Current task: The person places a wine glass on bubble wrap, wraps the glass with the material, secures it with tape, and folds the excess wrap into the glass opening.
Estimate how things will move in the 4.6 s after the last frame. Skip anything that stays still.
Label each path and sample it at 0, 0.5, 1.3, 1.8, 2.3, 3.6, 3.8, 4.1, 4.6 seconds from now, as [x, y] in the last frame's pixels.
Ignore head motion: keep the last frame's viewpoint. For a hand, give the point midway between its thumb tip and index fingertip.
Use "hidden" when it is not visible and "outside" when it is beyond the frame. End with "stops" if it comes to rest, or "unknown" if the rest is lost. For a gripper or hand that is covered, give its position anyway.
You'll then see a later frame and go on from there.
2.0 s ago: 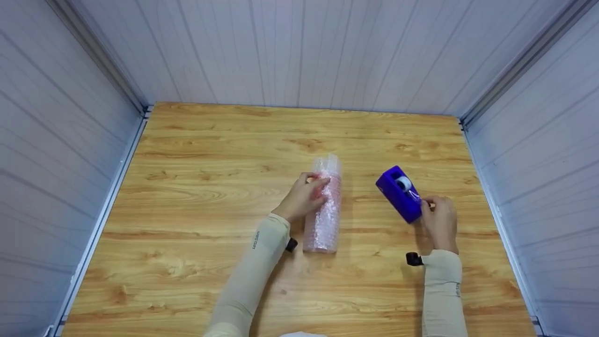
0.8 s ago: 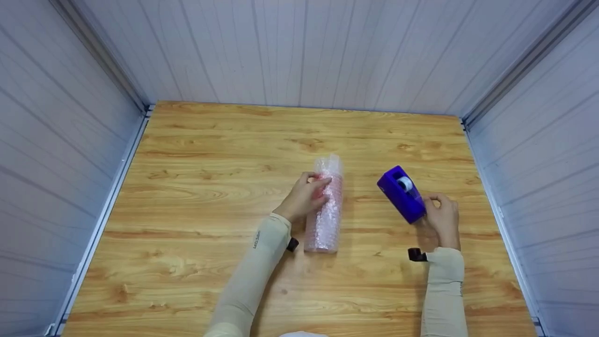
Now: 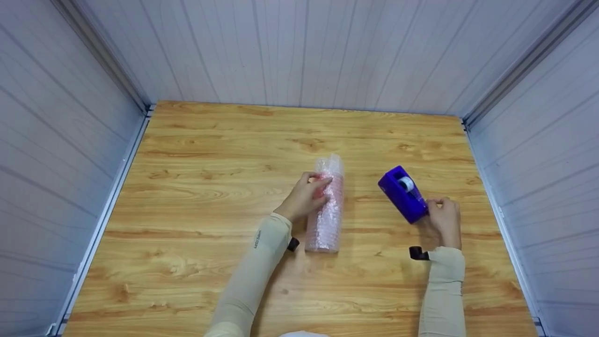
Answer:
right hand: [427, 199] [430, 201] [432, 206] [428, 207] [426, 208] [424, 216] [422, 219] [433, 222] [431, 207]

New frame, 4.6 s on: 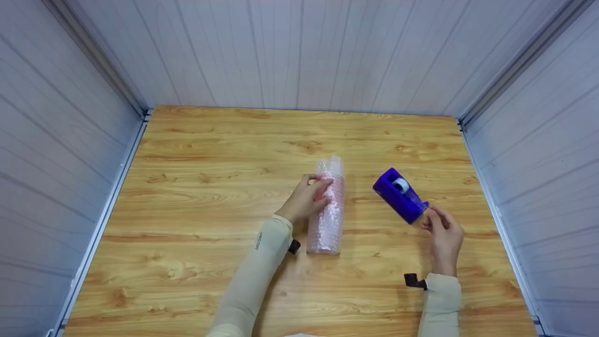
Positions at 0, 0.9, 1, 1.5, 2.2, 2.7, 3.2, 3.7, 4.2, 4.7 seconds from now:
piece of clear tape: [427, 211] [367, 191] [358, 189] [336, 186] hidden hidden hidden hidden hidden hidden
right hand: [427, 207] [371, 184] [363, 183] [335, 178] [333, 180] [335, 180] [334, 180] [334, 180] [335, 181] [342, 185]

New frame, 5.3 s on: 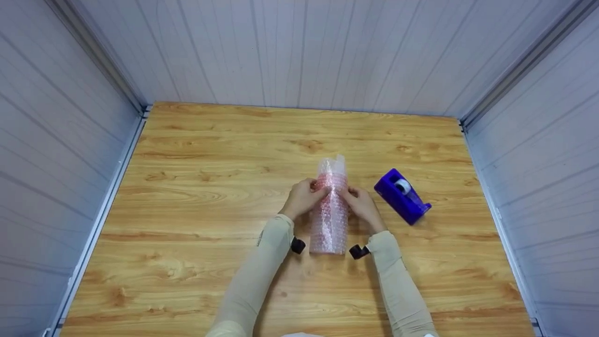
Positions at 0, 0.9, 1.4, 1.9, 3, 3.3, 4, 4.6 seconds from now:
red glass in bubble wrap: [329, 206] [335, 181] [337, 177] [337, 177] [337, 177] [336, 177] stops
left hand: [321, 183] [326, 168] [325, 169] [326, 169] [329, 168] [324, 165] [322, 169] [321, 168]
right hand: [337, 187] [345, 171] [344, 173] [346, 172] [349, 168] [348, 170] [342, 174] [341, 179]

